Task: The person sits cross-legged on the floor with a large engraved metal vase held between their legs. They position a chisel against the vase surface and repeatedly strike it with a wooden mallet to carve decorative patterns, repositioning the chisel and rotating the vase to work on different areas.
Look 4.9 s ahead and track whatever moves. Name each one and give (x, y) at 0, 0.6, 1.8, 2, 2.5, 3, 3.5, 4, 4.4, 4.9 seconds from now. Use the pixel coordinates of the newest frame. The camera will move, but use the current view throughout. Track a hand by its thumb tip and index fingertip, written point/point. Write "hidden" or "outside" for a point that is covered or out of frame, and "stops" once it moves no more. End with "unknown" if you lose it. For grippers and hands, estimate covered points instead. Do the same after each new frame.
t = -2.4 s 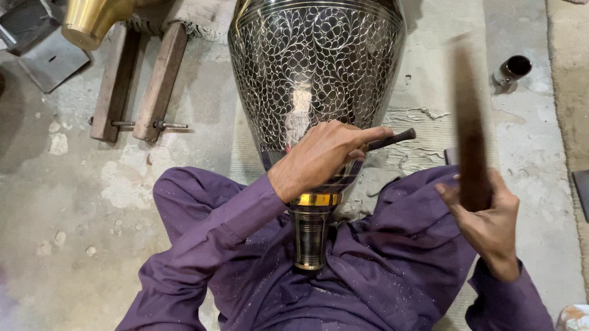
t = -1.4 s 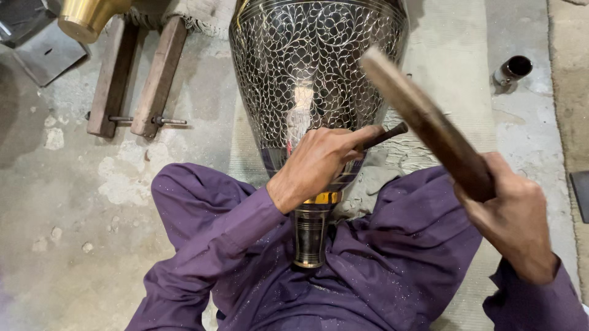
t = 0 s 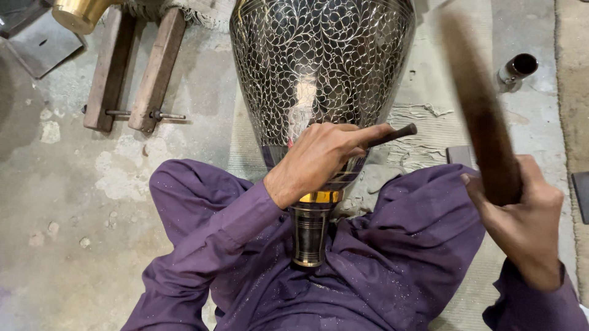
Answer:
thin dark metal chisel: (380, 140) (375, 140) (372, 141) (373, 137) (373, 141) (365, 144) (366, 137) (370, 139) (362, 140) (358, 144)
long wooden mallet stick: (480, 110) (520, 114) (427, 126) (458, 108) (522, 104) (529, 109) (447, 114) (453, 112) (486, 132) (494, 117)
left hand: (364, 151)/(389, 123) (353, 149)/(379, 125) (355, 152)/(378, 125) (342, 150)/(382, 117) (351, 153)/(378, 123) (350, 155)/(372, 123) (352, 150)/(375, 117) (348, 152)/(376, 120) (348, 154)/(365, 121) (345, 155)/(362, 122)
right hand: (466, 180)/(491, 174) (468, 169)/(490, 159) (453, 185)/(473, 171) (461, 177)/(487, 167) (458, 177)/(475, 176) (455, 176)/(469, 172) (462, 176)/(489, 165) (472, 170)/(500, 155) (450, 177)/(472, 167) (448, 167)/(472, 154)

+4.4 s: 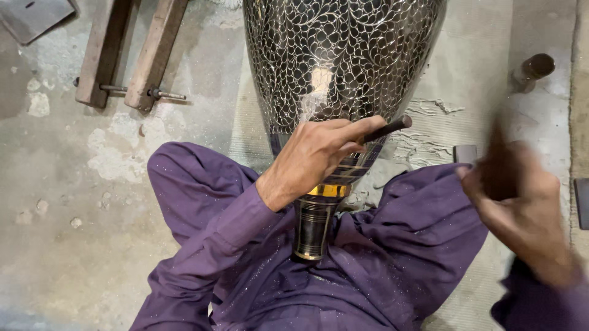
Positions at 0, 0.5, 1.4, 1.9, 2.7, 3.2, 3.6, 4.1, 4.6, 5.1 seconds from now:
thin dark metal chisel: (375, 134) (371, 138) (380, 134) (371, 133) (370, 138) (378, 133) (367, 135) (364, 137) (370, 129) (366, 132)
long wooden mallet stick: (502, 133) (516, 119) (479, 124) (480, 118) (418, 112) (550, 94) (420, 112) (417, 109) (474, 73) (486, 101)
left hand: (359, 147)/(381, 114) (356, 149)/(378, 116) (357, 148)/(388, 120) (356, 146)/(377, 111) (355, 150)/(376, 123) (358, 147)/(388, 119) (354, 145)/(375, 116) (353, 150)/(370, 122) (353, 145)/(374, 115) (351, 149)/(370, 114)
right hand: (461, 177)/(484, 168) (462, 168)/(488, 155) (487, 181)/(505, 141) (471, 172)/(485, 132) (474, 169)/(474, 131) (483, 156)/(518, 122) (476, 157)/(498, 129) (479, 156)/(483, 122) (482, 157)/(524, 110) (474, 159)/(485, 122)

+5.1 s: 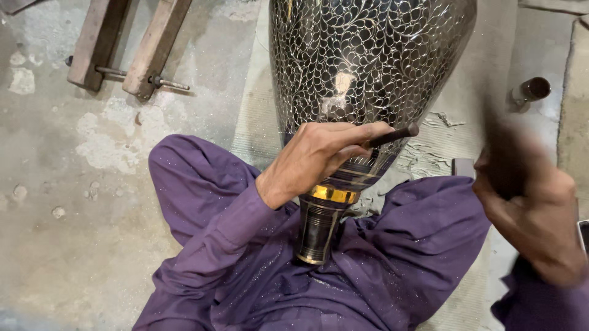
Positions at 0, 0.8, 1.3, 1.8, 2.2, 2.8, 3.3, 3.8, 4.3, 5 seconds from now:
thin dark metal chisel: (381, 140) (372, 142) (380, 136) (381, 138) (370, 140) (368, 142) (378, 136) (369, 136) (363, 138) (364, 132)
long wooden mallet stick: (499, 120) (420, 113) (490, 87) (553, 99) (423, 112) (513, 97) (522, 91) (442, 111) (415, 105) (449, 80)
left hand: (364, 155)/(389, 123) (360, 154)/(378, 127) (362, 151)/(384, 123) (361, 153)/(387, 125) (359, 153)/(378, 125) (357, 155)/(375, 126) (361, 151)/(382, 126) (357, 152)/(374, 122) (354, 154)/(368, 125) (350, 147)/(366, 117)
right hand: (481, 174)/(497, 140) (488, 170)/(483, 130) (491, 172)/(532, 121) (503, 163)/(524, 132) (500, 171)/(494, 113) (500, 159)/(525, 113) (506, 164)/(538, 117) (503, 158)/(510, 111) (509, 149)/(496, 101) (493, 153)/(506, 97)

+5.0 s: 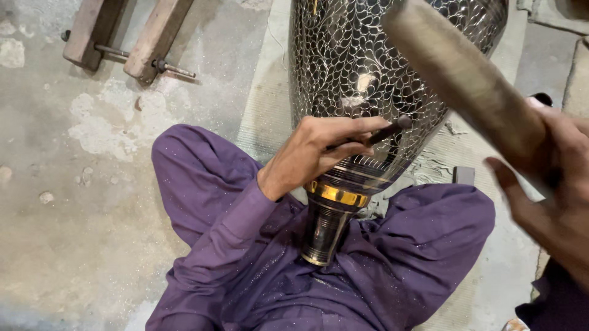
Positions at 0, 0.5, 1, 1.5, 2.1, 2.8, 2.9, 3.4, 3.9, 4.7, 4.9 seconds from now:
thin dark metal chisel: (380, 135) (381, 139) (374, 139) (367, 142) (375, 136) (363, 138) (364, 136) (362, 136) (322, 126) hidden hidden
long wooden mallet stick: (471, 90) (563, 106) (561, 91) (531, 103) (512, 75) (412, 114) (431, 94) (422, 96) (449, 112) (502, 100) (506, 102)
left hand: (364, 149)/(384, 121) (363, 150)/(388, 121) (359, 152)/(376, 125) (355, 158)/(367, 128) (357, 146)/(381, 123) (354, 151)/(368, 123) (350, 153)/(363, 121) (351, 154)/(361, 122) (342, 135)/(346, 108) (307, 31)/(330, 40) (312, 43)/(327, 50)
right hand: (507, 166)/(531, 112) (519, 158)/(512, 110) (510, 157)/(501, 106) (499, 159)/(517, 121) (508, 155)/(538, 96) (510, 158)/(488, 107) (504, 145)/(506, 93) (503, 148)/(502, 94) (516, 163)/(520, 120) (473, 155)/(472, 127) (472, 162)/(473, 133)

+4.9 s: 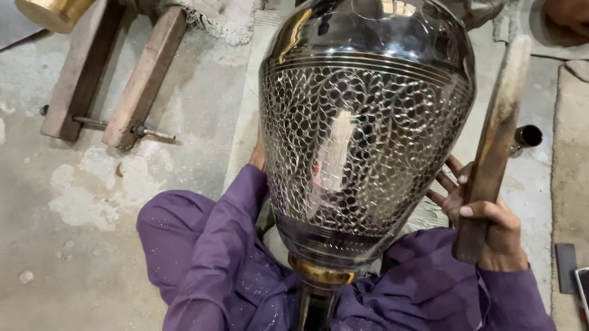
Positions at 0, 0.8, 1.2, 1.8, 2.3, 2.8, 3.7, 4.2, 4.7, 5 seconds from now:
thin dark metal chisel: hidden (234, 74) (234, 105) (250, 184) (332, 181) (398, 201) (404, 203) (404, 204) (400, 204) (398, 202)
long wooden mallet stick: (492, 150) (431, 173) (456, 194) (447, 263) (469, 235) (460, 212) (490, 188) (460, 192) (456, 188) (474, 187)
left hand: (289, 98)/(307, 100) (248, 59)/(262, 58) (249, 87)/(260, 90) (265, 197)/(251, 162) (334, 200)/(333, 154) (378, 214)/(414, 187) (378, 206)/(415, 191) (379, 199)/(416, 190) (377, 205)/(409, 190) (376, 209)/(407, 189)
right hand: (466, 213)/(463, 181) (423, 164)/(410, 155) (428, 231)/(436, 182) (404, 284)/(412, 278) (410, 278)/(424, 260) (414, 269)/(431, 250) (449, 259)/(467, 246) (453, 253)/(470, 248) (460, 253)/(479, 241) (467, 247)/(482, 237)

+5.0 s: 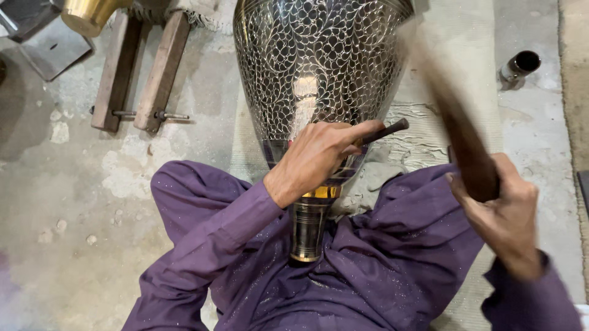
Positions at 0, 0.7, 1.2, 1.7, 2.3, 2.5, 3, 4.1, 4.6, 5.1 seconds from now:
long wooden mallet stick: (454, 115) (430, 125) (457, 118) (461, 113) (459, 118) (426, 117) (420, 121) (426, 117) (412, 117) (416, 114)
left hand: (356, 146)/(379, 121) (354, 154)/(377, 126) (357, 148)/(379, 114) (359, 148)/(385, 121) (348, 143)/(379, 120) (351, 146)/(375, 120) (347, 153)/(371, 121) (343, 143)/(374, 119) (349, 152)/(369, 122) (348, 151)/(365, 120)
right hand: (454, 174)/(468, 163) (448, 182)/(467, 172) (449, 184)/(473, 166) (460, 181)/(489, 150) (459, 171)/(482, 137) (458, 171)/(473, 134) (456, 173)/(467, 138) (458, 169)/(472, 137) (457, 164)/(467, 136) (456, 164)/(464, 142)

